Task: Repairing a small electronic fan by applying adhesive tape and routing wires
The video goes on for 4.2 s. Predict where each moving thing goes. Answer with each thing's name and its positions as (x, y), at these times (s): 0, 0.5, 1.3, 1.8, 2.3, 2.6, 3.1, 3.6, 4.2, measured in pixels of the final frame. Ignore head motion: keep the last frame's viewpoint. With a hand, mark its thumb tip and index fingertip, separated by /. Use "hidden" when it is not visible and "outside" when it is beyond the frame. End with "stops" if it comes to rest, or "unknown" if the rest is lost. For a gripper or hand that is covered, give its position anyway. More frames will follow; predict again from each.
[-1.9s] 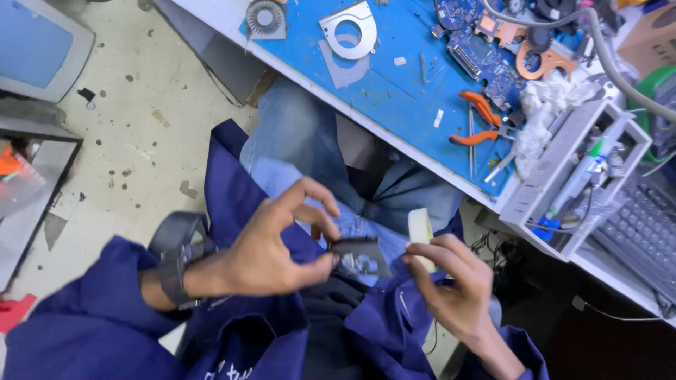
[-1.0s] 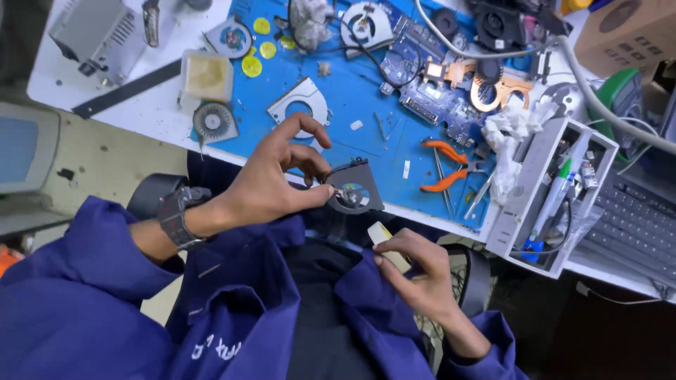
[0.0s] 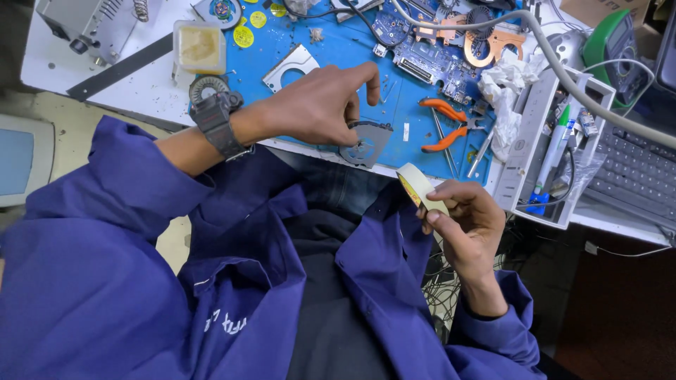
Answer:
small fan housing with wires: (365, 142) (364, 138) (357, 136) stops
roll of masking tape: (423, 192) (419, 188) (400, 151) (401, 142) (412, 148) (415, 150) (403, 138) (397, 136) (396, 140)
left hand: (353, 137)/(375, 103) (348, 127)/(364, 114) (383, 128)/(401, 117) (382, 106)/(393, 103) (389, 137)/(391, 147) (385, 121)/(385, 114) (386, 148)/(369, 136) (369, 143)/(370, 136) (371, 115)/(366, 114)
right hand: (430, 211)/(436, 199) (425, 207)/(431, 196) (427, 172)/(449, 132) (422, 158)/(416, 155) (431, 171)/(432, 147) (417, 182)/(432, 159) (396, 166)/(405, 144) (394, 162)/(403, 140) (385, 170)/(411, 149)

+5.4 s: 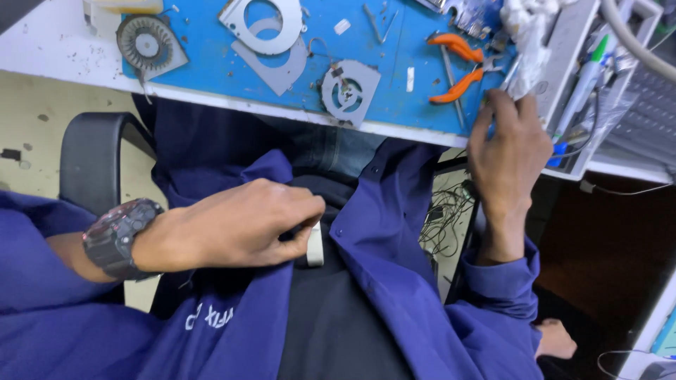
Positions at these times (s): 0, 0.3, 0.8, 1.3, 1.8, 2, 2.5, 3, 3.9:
roll of masking tape: (315, 242) (313, 237) (315, 237) (316, 226) stops
silver craft knife: (509, 78) (511, 138) (397, 221) (366, 210) (363, 212) (361, 216) (360, 219) (347, 252) (356, 219)
left hand: (309, 237)/(296, 230) (302, 228)/(299, 227) (312, 233)/(307, 228) (315, 223)/(309, 222) (326, 220)/(319, 218) (325, 220)/(321, 219) (324, 219)/(318, 217) (320, 212)/(313, 213) (320, 210)/(314, 212)
right hand: (488, 105)/(487, 94) (508, 135)/(506, 128) (430, 223)/(405, 213) (387, 206)/(384, 203) (382, 211)/(379, 208) (379, 215)/(375, 212) (375, 223)/(372, 217) (367, 253)/(365, 246) (374, 222)/(370, 217)

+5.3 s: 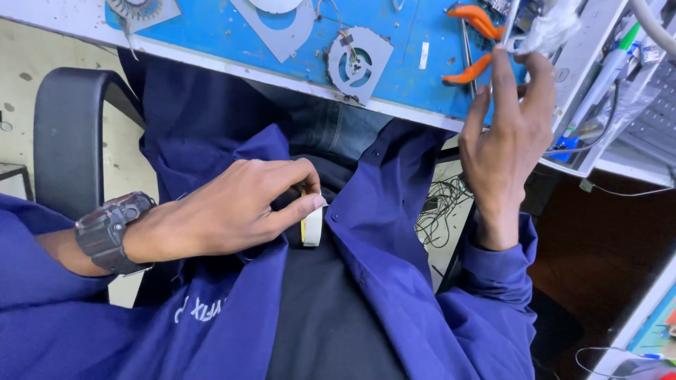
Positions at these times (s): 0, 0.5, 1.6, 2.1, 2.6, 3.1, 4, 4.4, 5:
small fan housing with wires: (357, 63) (357, 63) (357, 63) (357, 63) (357, 63) (356, 69) (387, 81) (382, 75) (381, 86)
roll of masking tape: (312, 220) (548, 29) stops
silver craft knife: (510, 23) (483, 42) stops
small piece of masking tape: hidden (317, 184) (415, 69) (382, 140) (402, 73) (375, 38) (411, 99) (415, 103) (390, 91)
left hand: (319, 200)/(312, 201) (313, 179)/(304, 184) (389, 53)/(394, 54) (382, 128)/(390, 65) (355, 54)/(316, 17) (328, 25)/(314, 27) (379, 69)/(375, 60) (369, 65)/(363, 68) (374, 81)/(373, 84)
right hand: (491, 86)/(498, 48) (327, 212)/(318, 190) (430, 103)/(435, 70) (381, 125)/(373, 133) (409, 84)/(416, 73) (333, 101)/(382, 43) (339, 106)/(415, 97) (380, 123)/(422, 107) (396, 86)/(406, 94)

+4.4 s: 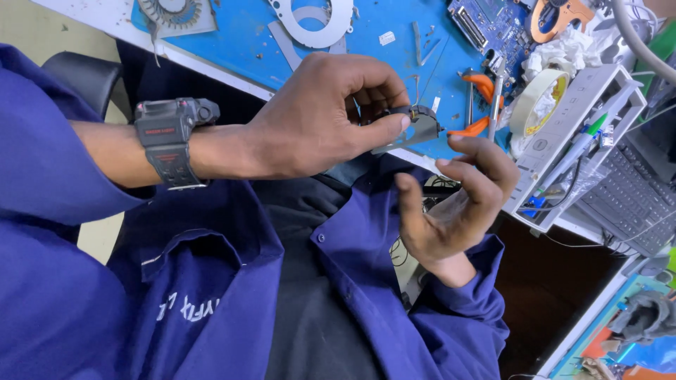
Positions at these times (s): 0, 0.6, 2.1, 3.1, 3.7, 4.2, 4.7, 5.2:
small fan housing with wires: (410, 127) (407, 135) (380, 109) (380, 96) stops
small piece of masking tape: (444, 164) (416, 143) (438, 130) (422, 145) (419, 152) (410, 150) (410, 156) (413, 158)
left hand: (406, 120)/(399, 120) (406, 133)/(403, 135) (391, 81)/(397, 60) (421, 144)/(421, 146) (419, 151)/(416, 150) (409, 148)/(402, 147) (399, 157)/(399, 160) (404, 158)/(404, 162)
right hand: (407, 175)/(449, 168) (425, 142)/(428, 148) (446, 139)/(449, 138) (422, 148)/(431, 140) (423, 151)/(425, 156) (415, 148)/(418, 160) (407, 159)/(409, 161) (408, 164)/(416, 163)

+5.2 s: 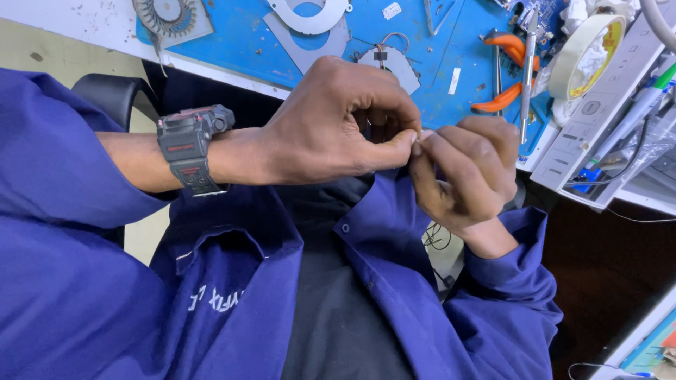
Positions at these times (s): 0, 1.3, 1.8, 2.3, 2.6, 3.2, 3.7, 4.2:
small piece of masking tape: (421, 135) (424, 115) (424, 126) (436, 167) (450, 119) (427, 119) hidden hidden
small piece of masking tape: hidden hidden hidden (412, 105) (441, 54) (465, 29) (465, 85) (433, 17)
left hand: (410, 136)/(410, 140) (415, 114)/(404, 119) (413, 128)/(404, 132) (411, 98)/(401, 116) (432, 110)/(442, 60) (397, 99)/(451, 38) (406, 124)/(454, 83) (410, 97)/(425, 25)
right hand: (417, 142)/(426, 141) (423, 128)/(443, 106) (424, 130)/(433, 132) (430, 168)/(441, 170) (442, 130)/(450, 126) (416, 136)/(429, 125) (398, 135)/(409, 133) (411, 128)/(452, 84)

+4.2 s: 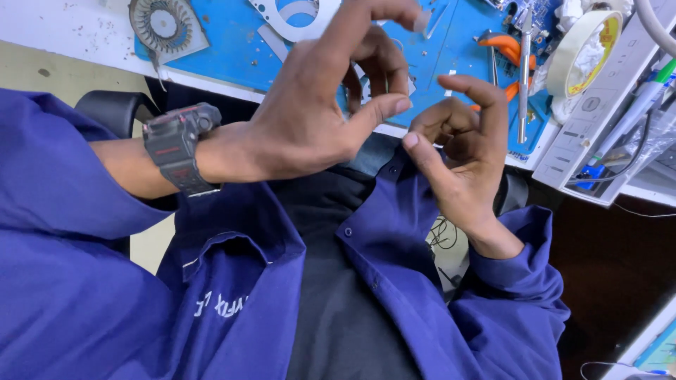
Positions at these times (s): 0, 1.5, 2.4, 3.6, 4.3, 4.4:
small fan housing with wires: (382, 80) (382, 80) (398, 72) (401, 77) stops
small piece of masking tape: hidden (423, 36) (450, 20) (409, 78) stops
small piece of masking tape: (423, 21) hidden outside outside (396, 4) (395, 5)
right hand: (408, 131)/(447, 85) (428, 38)/(435, 43) (419, 50)/(462, 30) (423, 76)/(432, 85) stops

